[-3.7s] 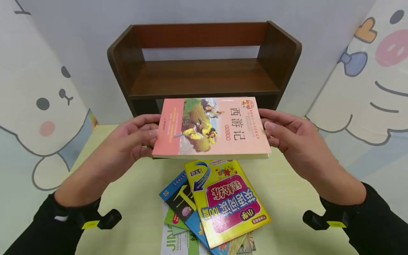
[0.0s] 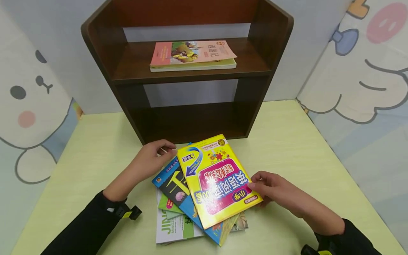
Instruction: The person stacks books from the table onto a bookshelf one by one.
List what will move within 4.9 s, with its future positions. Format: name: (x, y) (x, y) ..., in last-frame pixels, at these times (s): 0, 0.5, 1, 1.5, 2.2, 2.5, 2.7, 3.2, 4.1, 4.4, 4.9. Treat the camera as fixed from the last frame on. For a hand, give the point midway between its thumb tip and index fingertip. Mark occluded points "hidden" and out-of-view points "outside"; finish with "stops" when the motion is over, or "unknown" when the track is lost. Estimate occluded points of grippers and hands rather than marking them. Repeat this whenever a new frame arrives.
yellow book with magenta title panel: (219, 179) (219, 177) (215, 159) (201, 136) (195, 119) (196, 120) (196, 119) (196, 121) (196, 136) stops
blue book with cartoon rabbit: (181, 193) (181, 193) (181, 193) (181, 193) (181, 193) (181, 193) (181, 193) (181, 193) (206, 188) (205, 188) (204, 182)
left hand: (180, 151) (183, 153) (177, 141) (170, 135) (172, 127) (173, 128) (173, 128) (171, 130) (172, 172) (173, 171) (171, 168)
right hand: (251, 185) (249, 180) (249, 154) (229, 118) (220, 100) (218, 101) (219, 101) (220, 103) (244, 174) (243, 182) (246, 172)

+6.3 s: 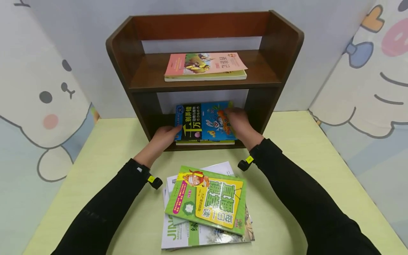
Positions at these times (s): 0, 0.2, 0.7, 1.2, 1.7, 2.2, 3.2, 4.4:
blue book with cartoon rabbit: (205, 122) (205, 124) (205, 125) (204, 124) (204, 140) stops
bright green book with yellow title panel: (207, 199) (207, 199) (207, 199) (207, 199) (207, 199) (207, 197) (207, 158) (205, 124)
left hand: (182, 127) (183, 128) (184, 130) (182, 132) (174, 167) (178, 180) (182, 155) (190, 125)
right hand: (228, 112) (227, 113) (224, 114) (226, 118) (246, 163) (245, 186) (240, 142) (225, 116)

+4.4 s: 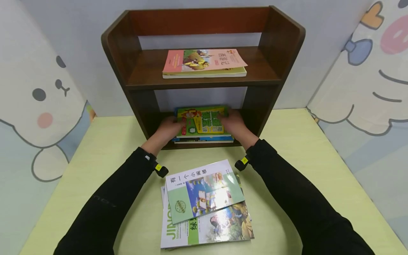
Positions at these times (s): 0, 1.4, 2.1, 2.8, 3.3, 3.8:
white and mint green illustrated book: (203, 190) (203, 190) (203, 190) (207, 180) (216, 170) hidden
left hand: (188, 123) (179, 150) (172, 181) (177, 173) (182, 164) unknown
right hand: (223, 113) (232, 147) (236, 173) (238, 164) (246, 154) unknown

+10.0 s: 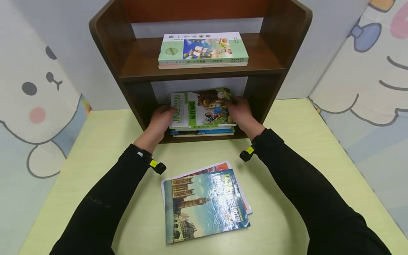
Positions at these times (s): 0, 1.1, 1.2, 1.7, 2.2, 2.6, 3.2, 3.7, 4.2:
blue book with Big Ben cover: (205, 204) (205, 204) (205, 204) (205, 204) (200, 201) (199, 200) (200, 192) (203, 182) hidden
left hand: (180, 108) (178, 116) (177, 123) (165, 173) (167, 194) (168, 193) (170, 186) (171, 175) unknown
right hand: (229, 102) (231, 109) (233, 115) (239, 163) (239, 184) (238, 184) (239, 177) (245, 166) unknown

